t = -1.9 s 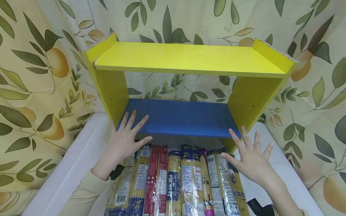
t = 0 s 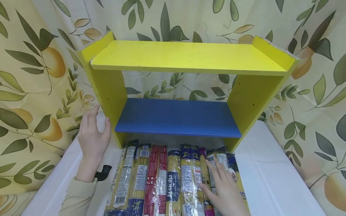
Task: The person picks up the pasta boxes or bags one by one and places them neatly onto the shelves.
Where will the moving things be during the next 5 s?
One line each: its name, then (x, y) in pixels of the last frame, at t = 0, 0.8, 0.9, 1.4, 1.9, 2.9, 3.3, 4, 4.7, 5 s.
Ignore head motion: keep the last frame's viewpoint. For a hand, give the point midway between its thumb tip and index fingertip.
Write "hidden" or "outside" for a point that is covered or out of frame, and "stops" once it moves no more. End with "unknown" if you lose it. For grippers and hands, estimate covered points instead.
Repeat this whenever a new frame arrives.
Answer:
spaghetti bag with blue and gold patterned ends: (191, 185) (191, 185) (191, 185) (191, 185) (190, 183) (191, 183) (193, 183) (193, 181) (190, 166) (190, 149)
left hand: (109, 112) (106, 102) (107, 101) (110, 101) stops
right hand: (208, 170) (195, 177) (195, 177) (192, 177) (191, 178) (196, 176) (198, 178) (198, 185) (197, 161) (199, 142)

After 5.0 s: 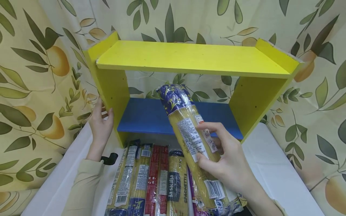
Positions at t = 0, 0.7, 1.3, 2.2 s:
spaghetti bag with blue and gold patterned ends: (196, 149) (181, 123) (157, 67) (142, 51)
right hand: (203, 142) (187, 108) (163, 54) (150, 40)

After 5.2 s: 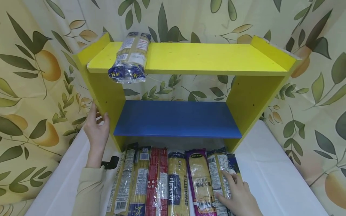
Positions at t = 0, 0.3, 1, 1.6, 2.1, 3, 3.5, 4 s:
spaghetti bag with white labels and dark navy ends: (223, 185) (223, 185) (223, 183) (227, 178) (227, 177) (213, 111) (205, 68) (186, 50)
right hand: (223, 183) (222, 182) (225, 183) (231, 184) (235, 189) unknown

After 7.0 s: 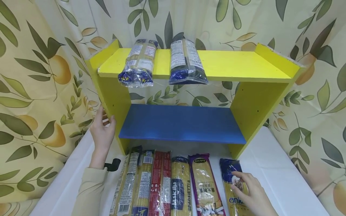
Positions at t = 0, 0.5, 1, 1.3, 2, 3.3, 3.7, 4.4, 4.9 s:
blue and yellow Ankara spaghetti bag: (236, 193) (236, 193) (236, 193) (235, 193) (241, 192) (256, 189) (268, 180) (262, 120) (258, 80)
right hand: (236, 179) (243, 194) (239, 193) (239, 194) (247, 194) (261, 188) (273, 176) unknown

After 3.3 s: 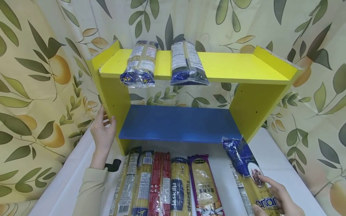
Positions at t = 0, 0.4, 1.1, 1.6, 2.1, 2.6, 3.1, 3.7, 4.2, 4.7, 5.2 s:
blue and yellow Ankara spaghetti bag: (255, 188) (267, 179) (261, 123) (257, 82) (235, 65) (223, 62) (219, 64) stops
right hand: (260, 188) (272, 176) unknown

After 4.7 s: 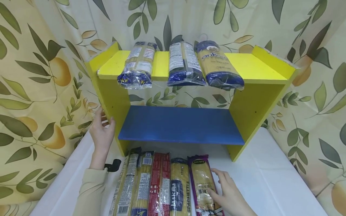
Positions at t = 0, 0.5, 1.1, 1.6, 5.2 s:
purple-edged spaghetti bag: (204, 188) (204, 188) (203, 187) (204, 186) (259, 64)
right hand: (214, 178) (207, 192) (205, 190) (209, 187) (258, 51)

